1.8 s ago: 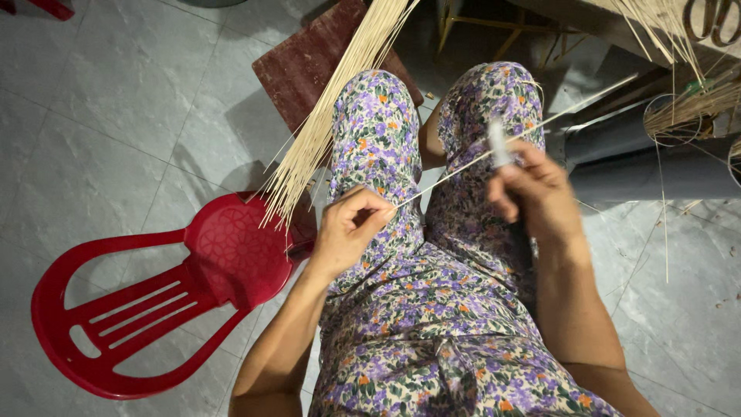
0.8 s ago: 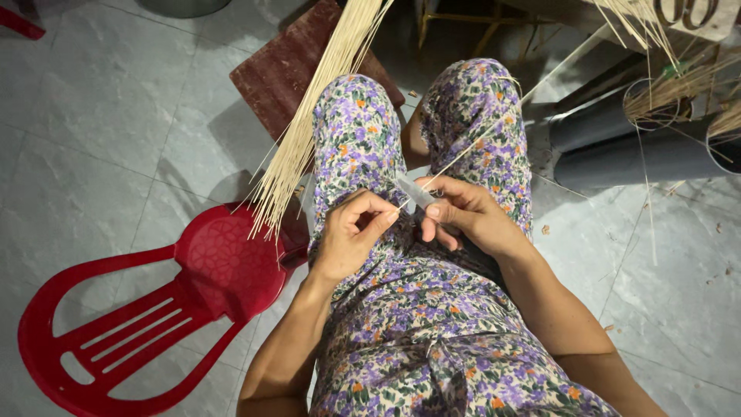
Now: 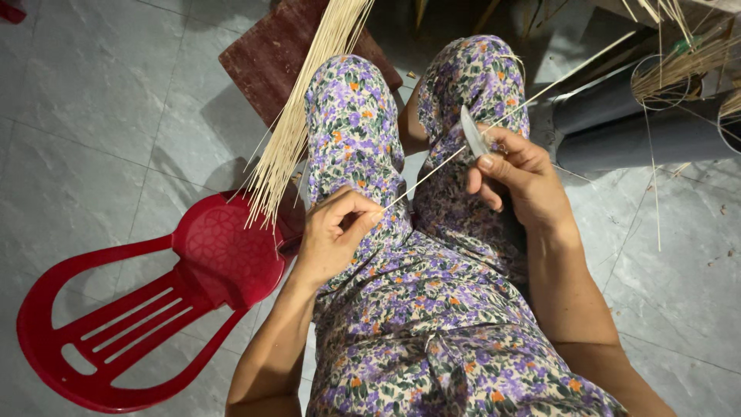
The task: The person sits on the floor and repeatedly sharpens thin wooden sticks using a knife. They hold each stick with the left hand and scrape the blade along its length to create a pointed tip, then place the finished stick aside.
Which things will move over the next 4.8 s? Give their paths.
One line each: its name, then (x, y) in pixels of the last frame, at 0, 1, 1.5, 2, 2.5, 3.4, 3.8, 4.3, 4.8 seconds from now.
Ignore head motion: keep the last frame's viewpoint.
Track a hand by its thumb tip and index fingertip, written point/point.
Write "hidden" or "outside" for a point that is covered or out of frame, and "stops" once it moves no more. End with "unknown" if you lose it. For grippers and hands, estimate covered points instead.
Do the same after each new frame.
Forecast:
black-handled knife: (491, 174) (560, 150) (509, 120) outside (576, 21) (493, 134) (505, 112) (534, 103) (530, 106)
thin wooden stick: (507, 116) (388, 61) (516, 68) outside hidden hidden hidden hidden hidden
left hand: (378, 214)/(374, 214) (322, 198)/(324, 195) (447, 145)/(452, 144) (453, 135)/(458, 127) (456, 140)/(460, 124) (472, 171)/(469, 159) (491, 153)/(484, 135) (303, 31)/(303, 24) (308, 39)/(306, 38)
right hand: (486, 157)/(471, 133) (558, 110)/(553, 99) (487, 100)/(478, 98) outside outside (587, 32)/(545, 37) (513, 92)/(494, 76) (552, 67)/(530, 68) (546, 73)/(524, 72)

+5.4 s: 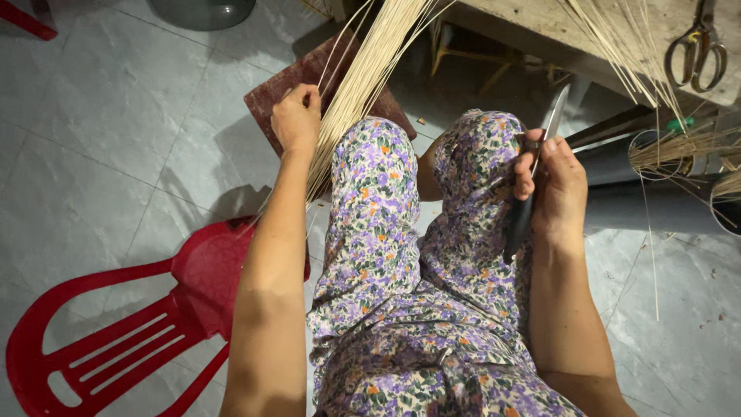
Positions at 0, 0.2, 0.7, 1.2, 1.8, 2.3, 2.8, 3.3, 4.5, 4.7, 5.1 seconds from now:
black-handled knife: (534, 174) (533, 171) (533, 170) (456, 231) (491, 203) (629, 206) (449, 248) (458, 237) (458, 232) (434, 242) (543, 202)
thin wooden stick: (338, 41) (330, 35) (298, 44) (357, 129) (480, 164) (420, 203) (462, 170) (473, 180) (474, 182) (487, 164) (469, 188)
left hand: (316, 85)/(315, 84) (315, 73)/(313, 73) (275, 93)/(280, 93) (334, 180)/(343, 181) (356, 239)/(361, 240) (284, 255)/(294, 255) (395, 223)/(402, 215) (398, 232)/(399, 231) (401, 235)/(406, 234) (397, 235)/(401, 236) (370, 248)/(374, 248)
right hand: (553, 141)/(534, 137) (552, 138)/(534, 133) (548, 136)/(533, 130) (447, 216)/(434, 171) (487, 181)/(480, 158) (654, 162)/(666, 143) (441, 243)/(427, 200) (449, 228)/(437, 196) (448, 228)/(434, 200) (423, 239)/(407, 219) (539, 180)/(534, 143)

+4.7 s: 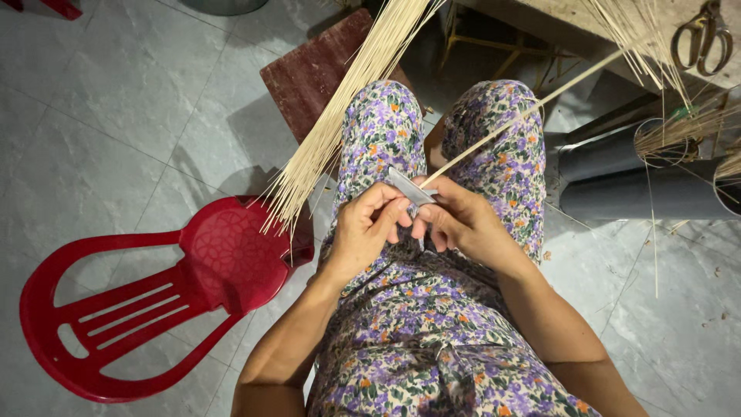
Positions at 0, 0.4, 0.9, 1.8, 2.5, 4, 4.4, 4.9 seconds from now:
black-handled knife: (438, 211) (545, 171) (454, 205) (443, 213) (452, 209) (472, 187) (430, 222) (439, 215)
thin wooden stick: (492, 136) (474, 158) (528, 111) (489, 127) (501, 132) (498, 124) (487, 116) (487, 119)
left hand: (402, 204)/(406, 205) (375, 218)/(379, 219) (401, 205)/(406, 202) (407, 205)/(410, 202) (406, 208)/(408, 203) (378, 221)/(381, 225) (390, 206)/(395, 209) (396, 204)/(398, 203)
right hand: (428, 207)/(413, 189) (542, 148)/(539, 114) (440, 195)/(425, 175) (427, 209)/(410, 186) (448, 203)/(432, 176) (466, 178)/(455, 159) (421, 212)/(404, 189) (427, 206)/(410, 187)

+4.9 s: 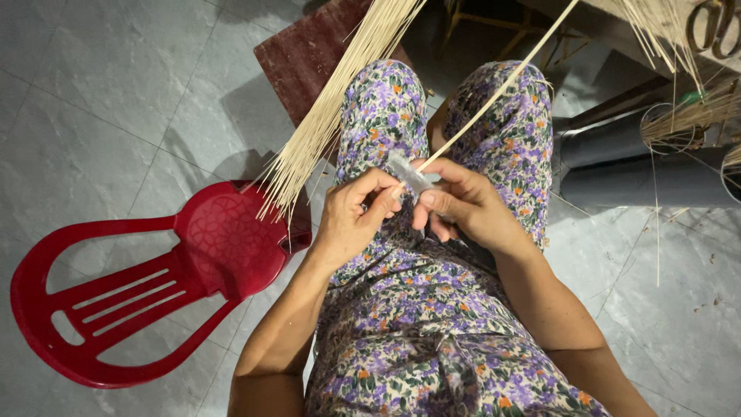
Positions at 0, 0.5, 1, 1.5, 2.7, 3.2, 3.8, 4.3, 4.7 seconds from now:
black-handled knife: (440, 202) (452, 201) (435, 209) (453, 198) (534, 160) (550, 152) (550, 148) (488, 171) (485, 169)
thin wooden stick: (492, 102) (527, 110) (509, 110) (502, 109) (513, 130) (513, 134) (510, 134) (462, 127) (459, 118)
left hand: (396, 190)/(399, 189) (395, 201)/(395, 201) (395, 202)/(393, 202) (396, 202)/(395, 200) (349, 223)/(350, 220) (327, 229)/(329, 226) (358, 232)/(367, 189) (421, 174)/(432, 163) (415, 174)/(425, 160)
right hand: (428, 192)/(411, 172) (441, 196)/(426, 163) (423, 202)/(404, 185) (443, 187)/(427, 177) (534, 140)/(521, 123) (551, 130)/(541, 114) (549, 125)/(540, 105) (483, 153)/(483, 105) (479, 150)/(491, 91)

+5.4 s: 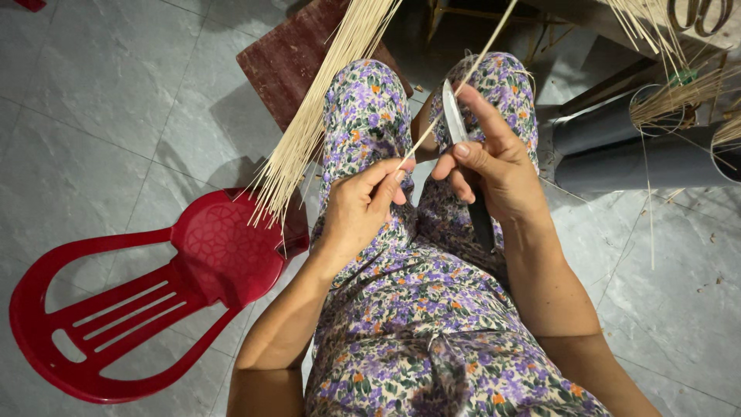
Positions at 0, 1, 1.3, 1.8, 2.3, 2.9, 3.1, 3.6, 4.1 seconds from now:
black-handled knife: (468, 164) (492, 160) (510, 145) (605, 137) (478, 188) (487, 163) (451, 197) (480, 168) (580, 147)
thin wooden stick: (442, 115) (463, 121) (464, 123) (435, 135) (423, 123) (411, 133) (395, 151) (418, 162) (458, 152)
left hand: (402, 175)/(411, 160) (408, 191)/(424, 183) (400, 192)/(414, 189) (360, 205)/(376, 199) (371, 198)/(386, 193) (332, 222)/(347, 220) (345, 216)/(360, 213) (337, 224)/(354, 223) (307, 234)/(323, 233)
right hand: (460, 143)/(462, 86) (508, 120)/(493, 68) (518, 114)/(523, 57) (630, 95)/(651, 59) (467, 173)/(467, 119) (480, 144)/(481, 100) (440, 181)/(424, 151) (471, 151)/(463, 120) (583, 123)/(592, 94)

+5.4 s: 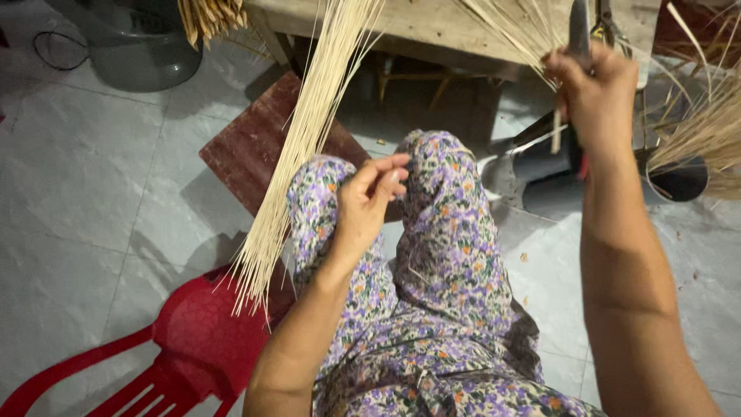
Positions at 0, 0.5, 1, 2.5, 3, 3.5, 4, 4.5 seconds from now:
black-handled knife: (580, 81) (596, 42) (555, 72) (460, 193) (455, 191) (449, 200) (422, 246) (436, 231)
thin wooden stick: hidden hidden hidden (286, 93) (277, 79) (346, 117) (433, 164) (415, 195)
left hand: (395, 173)/(404, 160) (409, 180)/(418, 171) (358, 168)/(368, 166) (282, 130)/(277, 127) (272, 106)/(271, 103) (266, 74)/(282, 82) (363, 251)/(370, 240) (312, 292)/(317, 282)
right hand: (552, 58)/(551, 61) (579, 24)/(587, 18) (539, 37)/(526, 44) (450, 164)/(432, 161) (450, 157)/(428, 155) (440, 167)/(423, 154) (405, 230)/(390, 200) (424, 218)/(413, 195)

